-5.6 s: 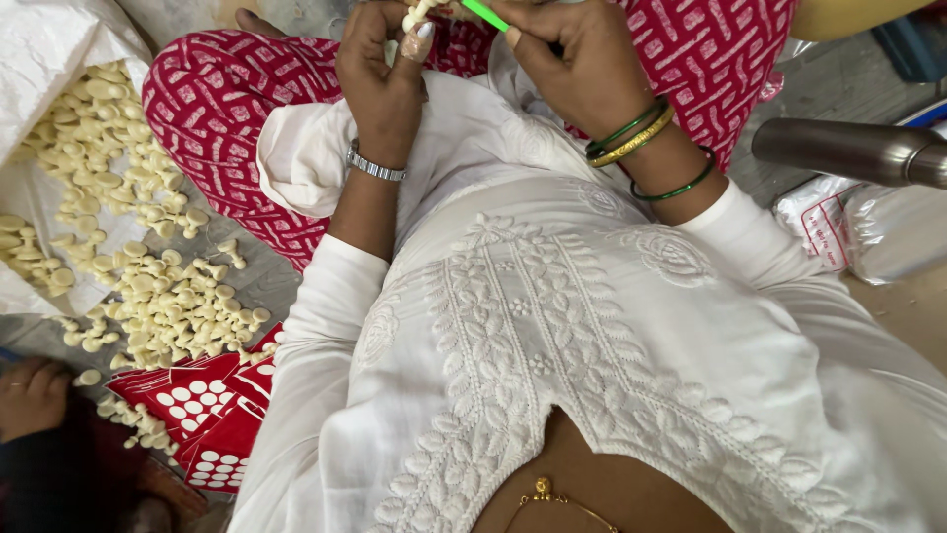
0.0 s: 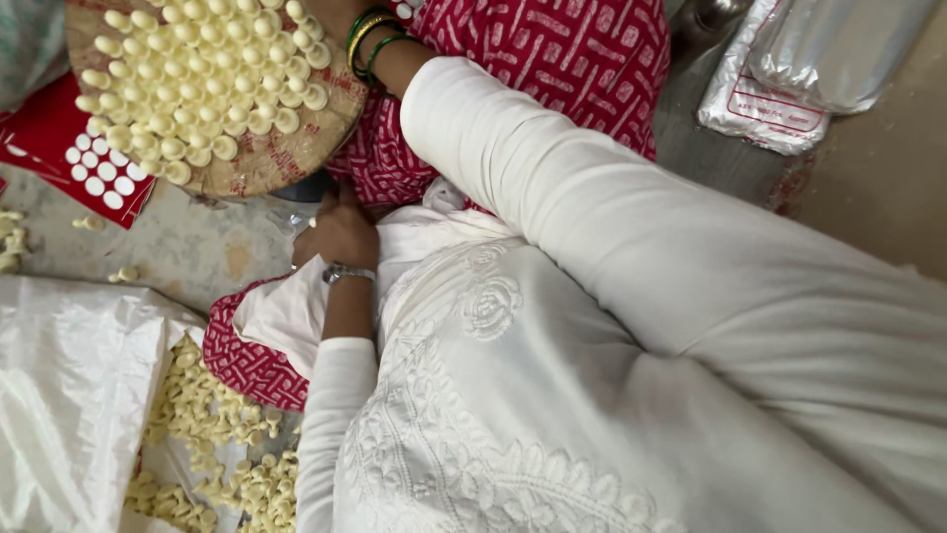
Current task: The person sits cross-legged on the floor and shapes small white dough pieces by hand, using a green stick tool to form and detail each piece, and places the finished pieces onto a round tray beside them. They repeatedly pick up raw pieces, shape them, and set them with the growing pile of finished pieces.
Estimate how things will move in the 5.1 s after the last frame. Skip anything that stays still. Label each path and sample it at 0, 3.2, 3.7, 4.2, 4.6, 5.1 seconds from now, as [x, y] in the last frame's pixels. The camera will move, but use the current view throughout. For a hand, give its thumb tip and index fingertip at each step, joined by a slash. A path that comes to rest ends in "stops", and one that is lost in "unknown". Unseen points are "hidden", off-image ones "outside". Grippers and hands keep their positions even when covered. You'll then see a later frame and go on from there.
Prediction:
green stick cutter: hidden hidden hidden outside [388, 127] [376, 145]
cream pawn-shaped piece: hidden hidden hidden hidden [388, 166] [363, 190]
left hand: [353, 205]/[345, 183] [259, 438]/[199, 466] [294, 374]/[292, 368] [359, 256]/[362, 242] [404, 200]/[383, 176] [367, 198]/[367, 192]

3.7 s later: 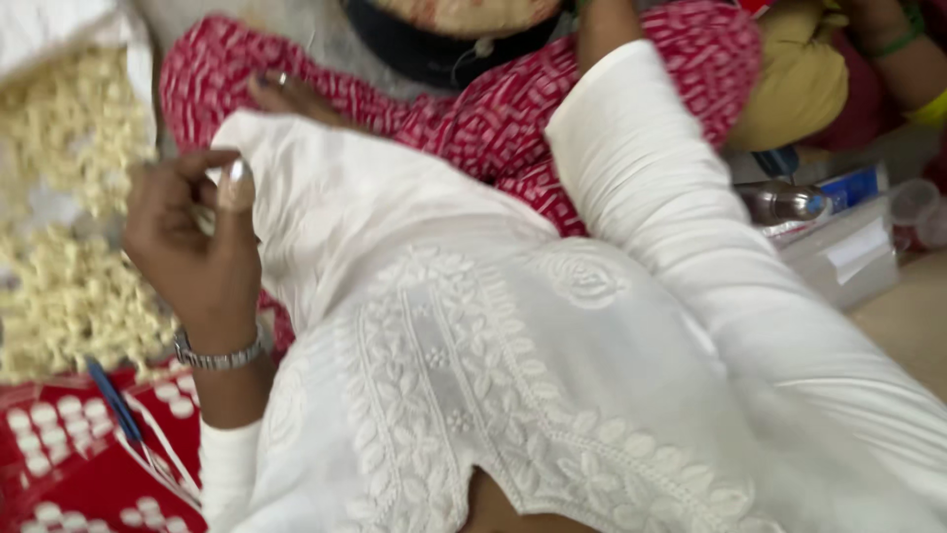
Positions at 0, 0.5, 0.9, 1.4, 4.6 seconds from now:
green stick cutter: hidden outside [513, 55] [481, 58] [498, 67]
cream pawn-shaped piece: hidden hidden [476, 84] [420, 81] hidden
left hand: [233, 178]/[231, 170] [370, 131]/[380, 122] [458, 124]/[458, 87] [418, 91]/[420, 86] [419, 58]/[433, 49]

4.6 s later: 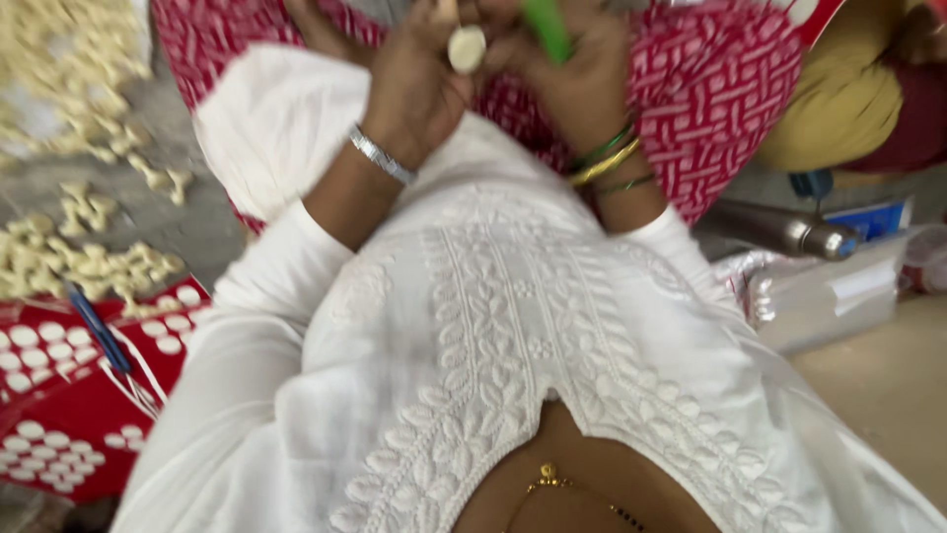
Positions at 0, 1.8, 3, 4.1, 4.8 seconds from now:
green stick cutter: [546, 28] [558, 41] outside outside outside
cream pawn-shaped piece: hidden [493, 44] hidden outside outside
right hand: [506, 33]/[522, 6] [499, 37]/[512, 36] [525, 34]/outside [587, 14]/outside outside

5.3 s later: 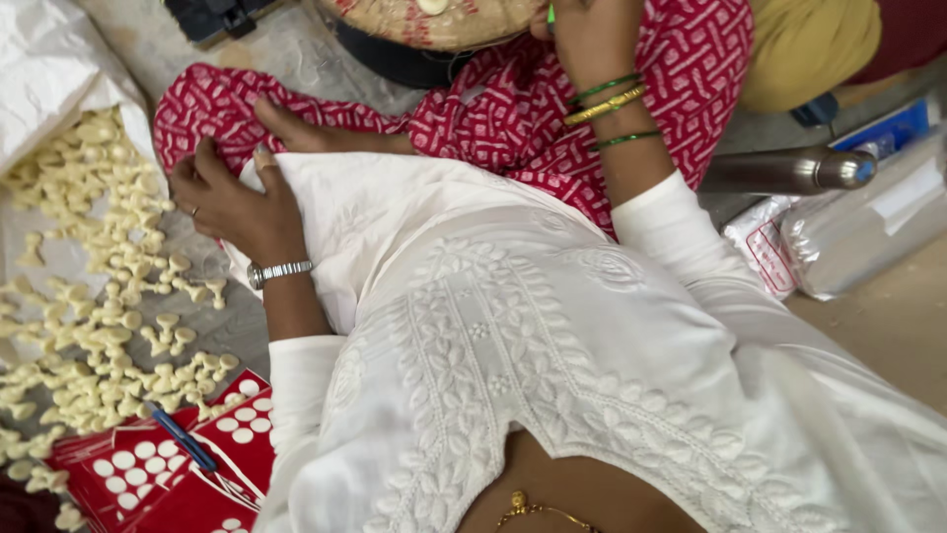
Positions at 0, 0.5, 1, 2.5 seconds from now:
green stick cutter: [550, 15] outside outside outside
steel water bottle: [780, 170] [780, 170] [760, 169] [457, 181]
left hand: [263, 155]/[201, 140] [244, 146]/[186, 133] [231, 152]/[177, 137] [472, 211]/[431, 100]
right hand: outside/[548, 1] outside [798, 100]/[839, 112] [437, 193]/[473, 123]

